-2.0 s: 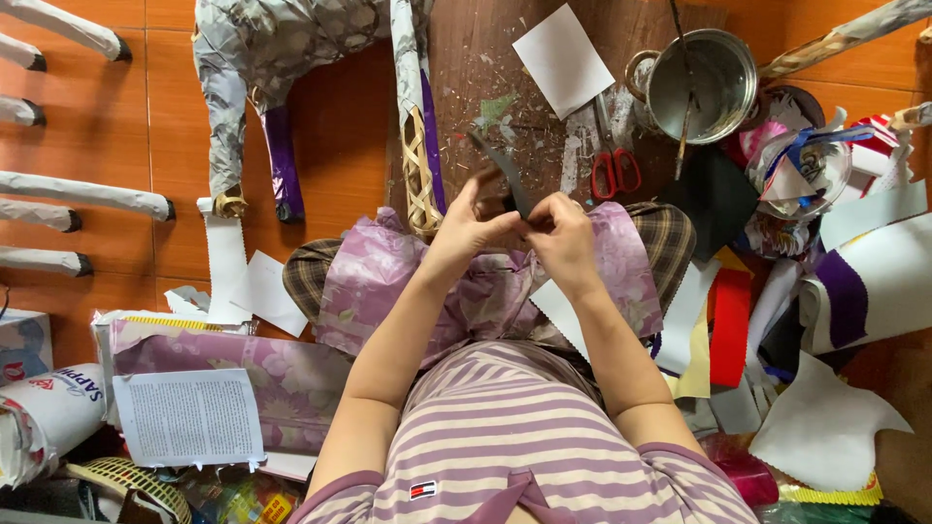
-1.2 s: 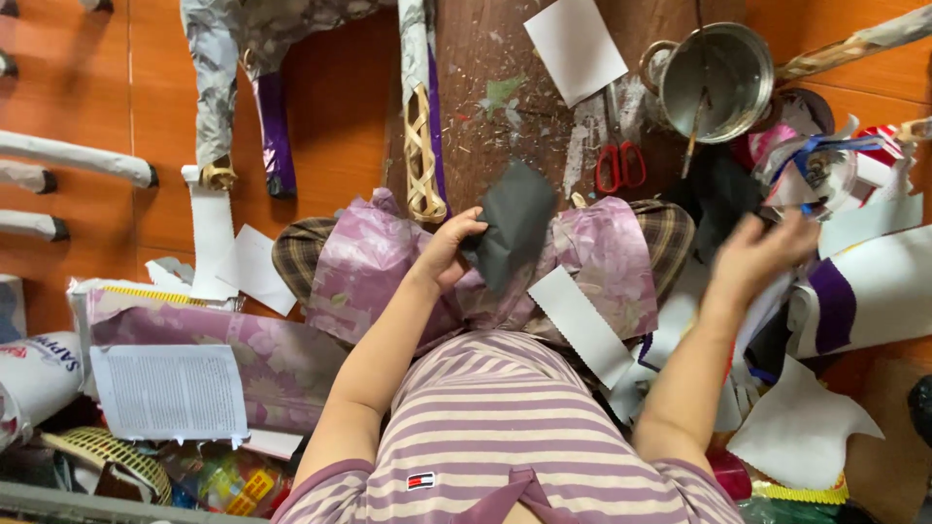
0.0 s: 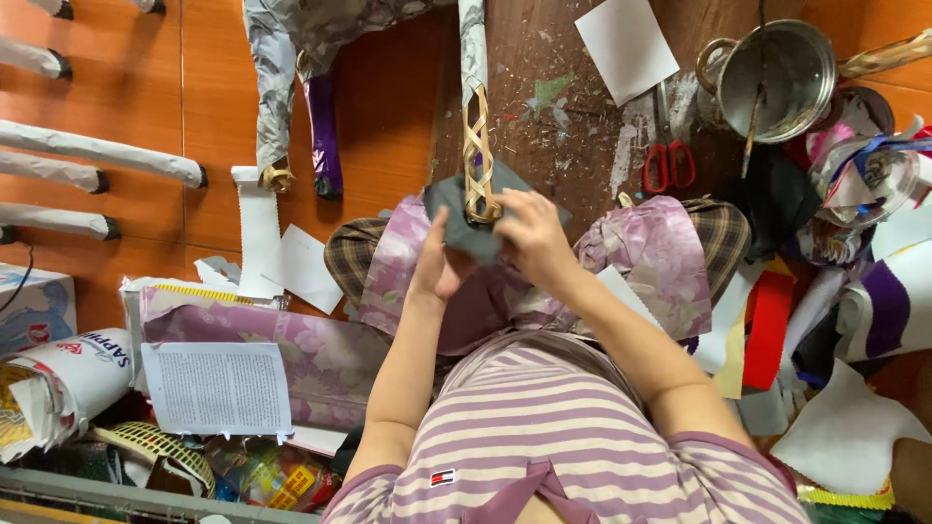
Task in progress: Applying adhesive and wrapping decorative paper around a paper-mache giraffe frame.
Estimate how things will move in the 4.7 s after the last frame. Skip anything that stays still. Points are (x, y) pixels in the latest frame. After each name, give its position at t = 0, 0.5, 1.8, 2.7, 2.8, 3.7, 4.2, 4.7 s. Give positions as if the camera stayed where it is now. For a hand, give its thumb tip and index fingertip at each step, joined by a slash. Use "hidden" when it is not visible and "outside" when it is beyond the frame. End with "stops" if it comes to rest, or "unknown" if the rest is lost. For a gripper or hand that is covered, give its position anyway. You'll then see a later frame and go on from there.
paper-mache giraffe frame: (347, 20) (341, 21) (344, 27) (366, 34) (364, 42) (389, 33) outside outside
black paper piece: (473, 218) (473, 196) (511, 184) (491, 198) (489, 194) (484, 205) (485, 199) (488, 197)
purple paper strip with white back: (629, 297) (629, 297) (629, 297) (629, 297) (629, 297) (668, 291) (848, 114) (773, 60)
left hand: (435, 208)/(478, 209) (486, 200)/(472, 191) (505, 162)/(493, 148) (506, 178)/(500, 154) (506, 183)/(500, 151) (507, 195)/(498, 155) (505, 187)/(504, 151) (506, 182)/(506, 148)
right hand: (496, 242)/(493, 226) (490, 188)/(499, 188) (500, 177)/(501, 185) (472, 97)/(495, 55) (529, 118)/(539, 84) (653, 291)/(653, 287) (805, 48)/(811, 44) (741, 61)/(732, 48)

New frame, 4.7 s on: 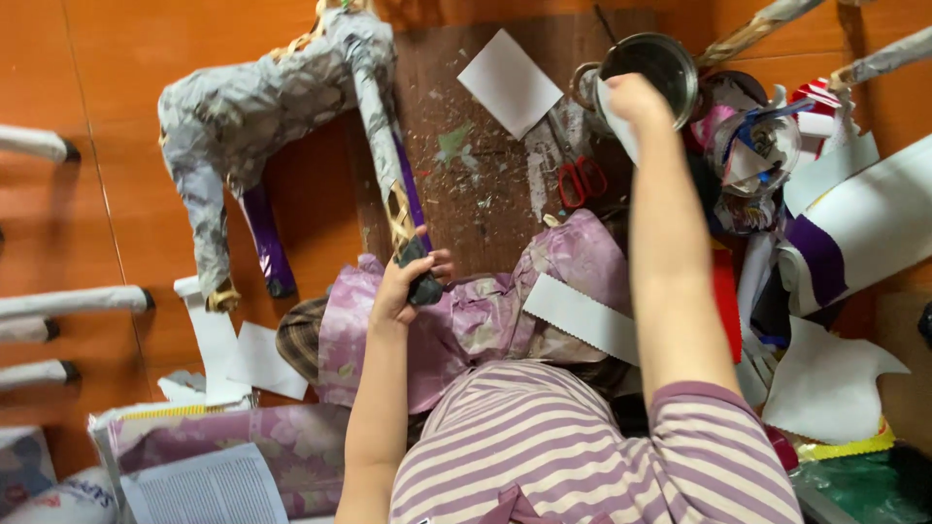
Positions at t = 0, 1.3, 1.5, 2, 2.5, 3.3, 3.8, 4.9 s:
paper-mache giraffe frame: (274, 99) (227, 215) (227, 215) (227, 215) (238, 202) (264, 170) (257, 173) (278, 158)
black paper piece: (421, 277) (424, 328) stops
purple paper strip with white back: (616, 116) (452, 303) (451, 295) (453, 290) (459, 291) (393, 289) (385, 282) (440, 249)
left hand: (428, 265)/(422, 231) (395, 283)/(397, 287) (395, 281)/(401, 287) (407, 287)/(403, 269) (456, 276)/(421, 252) (414, 281)/(365, 266) (407, 293)/(419, 295) (451, 261)/(421, 244)
right hand: (609, 101)/(599, 91) (463, 269)/(466, 289) (457, 270)/(460, 265) (460, 271)/(467, 280) (460, 280)/(457, 294) (405, 261)/(407, 247) (404, 257)/(403, 249) (456, 252)/(460, 248)

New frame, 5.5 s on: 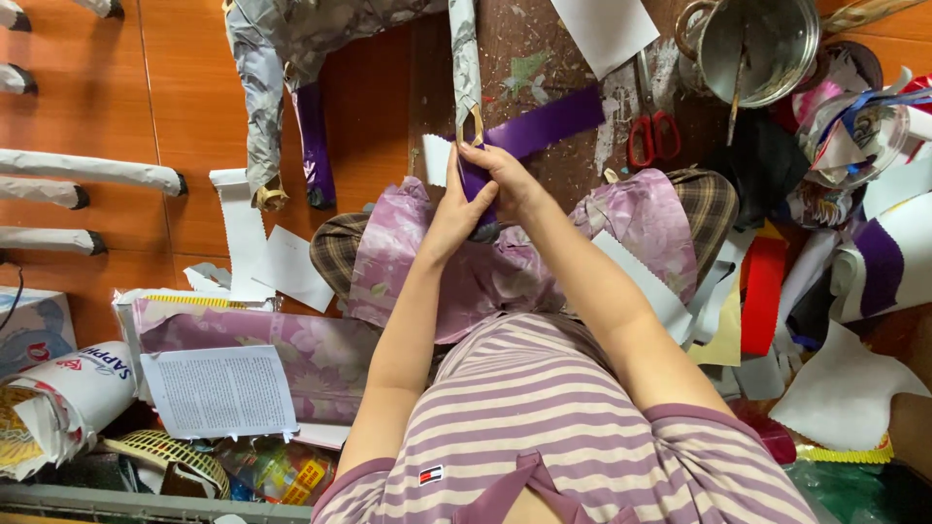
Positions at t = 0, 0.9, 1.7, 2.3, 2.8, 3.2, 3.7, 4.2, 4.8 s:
paper-mache giraffe frame: (338, 26) (332, 11) (338, 10) (341, 15) (350, 13) (347, 10) outside (291, 35) (289, 38)
purple paper strip with white back: (510, 146) (500, 120) (541, 132) (485, 175) (459, 177) (465, 22) (503, 115) (459, 143) (427, 157)
left hand: (500, 176)/(456, 136) (486, 154)/(474, 127) (480, 165)/(448, 140) (500, 196)/(448, 136) (494, 192)/(425, 139) (506, 79)/(488, 19) (492, 138)/(457, 117) (464, 151)/(434, 138) (463, 168)/(398, 117)
right hand: (464, 150)/(459, 153) (485, 158)/(487, 178) (609, 133)/(650, 123) (455, 149)/(458, 140) (466, 146)/(459, 144) (449, 179)/(478, 138) (485, 133)/(489, 146) (465, 139)/(454, 143) (431, 83)/(431, 116)

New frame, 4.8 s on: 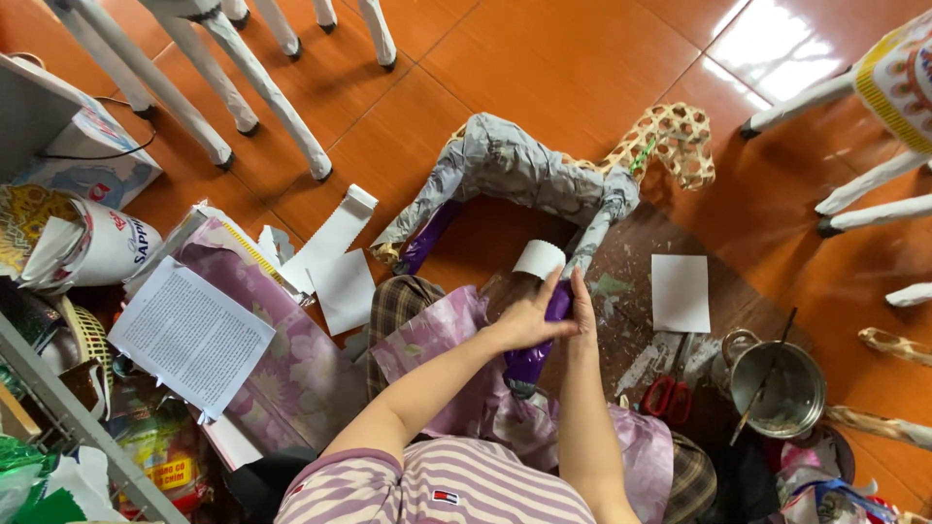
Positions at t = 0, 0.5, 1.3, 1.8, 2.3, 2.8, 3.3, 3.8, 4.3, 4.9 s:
paper-mache giraffe frame: (539, 175) (580, 179) (588, 177) (588, 176) (604, 173) (588, 176) (583, 182) (578, 177) (563, 175) (547, 171)
purple paper strip with white back: (546, 298) (551, 331) (558, 307) (556, 304) (557, 308) (544, 311) (546, 310) (546, 309) (543, 316) (551, 307)
wooden glue brush: (748, 410) (748, 410) (748, 410) (748, 410) (748, 410) (779, 404) (638, 307) (623, 285) (732, 389) (790, 472)
left hand: (575, 326)/(559, 263) (642, 286)/(669, 241) (598, 296)/(593, 276) (612, 306)/(593, 241) (610, 260)/(617, 226) (607, 286)/(627, 250) (591, 251)/(608, 235) (579, 271)/(594, 233) (588, 273)/(598, 231) (568, 274)/(605, 235)
right hand: (582, 261)/(562, 276) (591, 298)/(599, 289) (621, 300)/(606, 295) (605, 250)/(596, 254) (699, 344)/(708, 340) (754, 463)/(764, 439) (645, 377)/(647, 354) (637, 345)/(633, 323) (732, 397)/(745, 396) (595, 272)/(593, 283)

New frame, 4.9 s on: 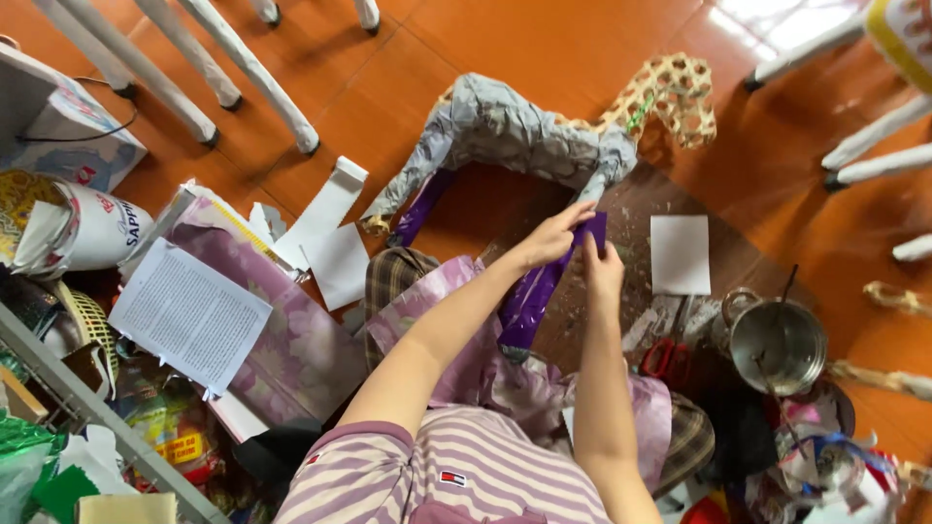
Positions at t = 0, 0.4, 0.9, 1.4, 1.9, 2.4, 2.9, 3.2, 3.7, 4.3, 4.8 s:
paper-mache giraffe frame: (532, 138) (540, 136) (543, 131) (553, 132) (548, 146) (630, 179) (649, 163) (677, 169) (652, 171) stops
black paper piece: (513, 352) (513, 352) (513, 352) (513, 352) (535, 339) (754, 342) stops
black paper piece: (749, 439) (749, 439) (749, 439) (749, 439) (749, 439) (749, 439) (749, 439) (749, 439) (768, 428) (608, 338) (555, 313)
purple paper strip with white back: (546, 277) (553, 275) (547, 279) (553, 280) (570, 260) (746, 277) (750, 287) stops
left hand: (560, 242)/(595, 199) (577, 238)/(564, 212) (583, 243)/(569, 216) (588, 246)/(565, 214) (390, 189)/(393, 189) (546, 252)/(546, 241) (555, 226)/(571, 237) (548, 235)/(575, 260) (550, 289)/(559, 288) (558, 304)/(581, 315) (532, 288)/(539, 291)
right hand: (588, 238)/(586, 249) (597, 232)/(592, 242) (602, 234)/(589, 239) (630, 220)/(593, 212) (551, 317)/(554, 294) (757, 361)/(763, 352) (782, 485)/(787, 487) (756, 449)/(761, 454) (752, 425)/(769, 434) (654, 354)/(667, 355) (585, 313)/(600, 288)

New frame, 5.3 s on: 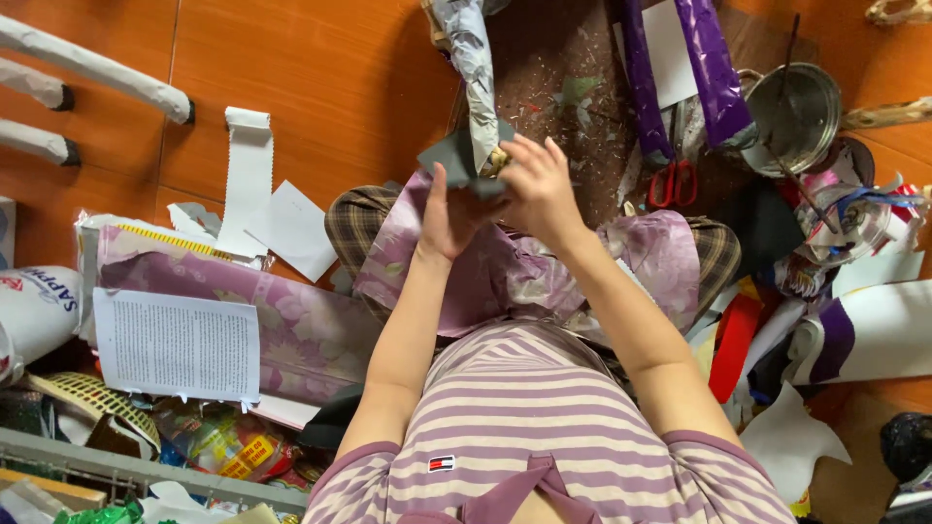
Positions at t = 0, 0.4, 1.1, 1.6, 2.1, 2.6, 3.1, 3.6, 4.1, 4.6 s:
paper-mache giraffe frame: (469, 29) (446, 38) (442, 40) (452, 25) (455, 11) (455, 2) (462, 30) outside outside outside
black paper piece: (466, 163) (470, 153) (501, 175) (507, 173) (491, 158) (482, 165) (473, 156) (457, 170) (446, 178) (445, 180)
purple paper strip with white back: (641, 288) (641, 288) (641, 288) (641, 288) (641, 288) (641, 288) (641, 288) (636, 309) (710, 263) (784, 197)
left hand: (437, 172)/(474, 174) (480, 161)/(462, 147) (479, 137)/(452, 111) (491, 139)/(467, 117) (480, 125)/(488, 126) (474, 128)/(492, 109) (492, 128)/(491, 134) (489, 138)/(489, 145) (473, 148)/(480, 141) (478, 152)/(481, 124)
right hand: (495, 184)/(500, 180) (482, 145)/(485, 136) (485, 144)/(483, 131) (498, 208)/(500, 188) (482, 128)/(507, 94) (437, 100)/(471, 36) (602, 190)/(604, 185) (627, 280)/(630, 282) (720, 236)/(718, 241) (807, 102)/(807, 99)

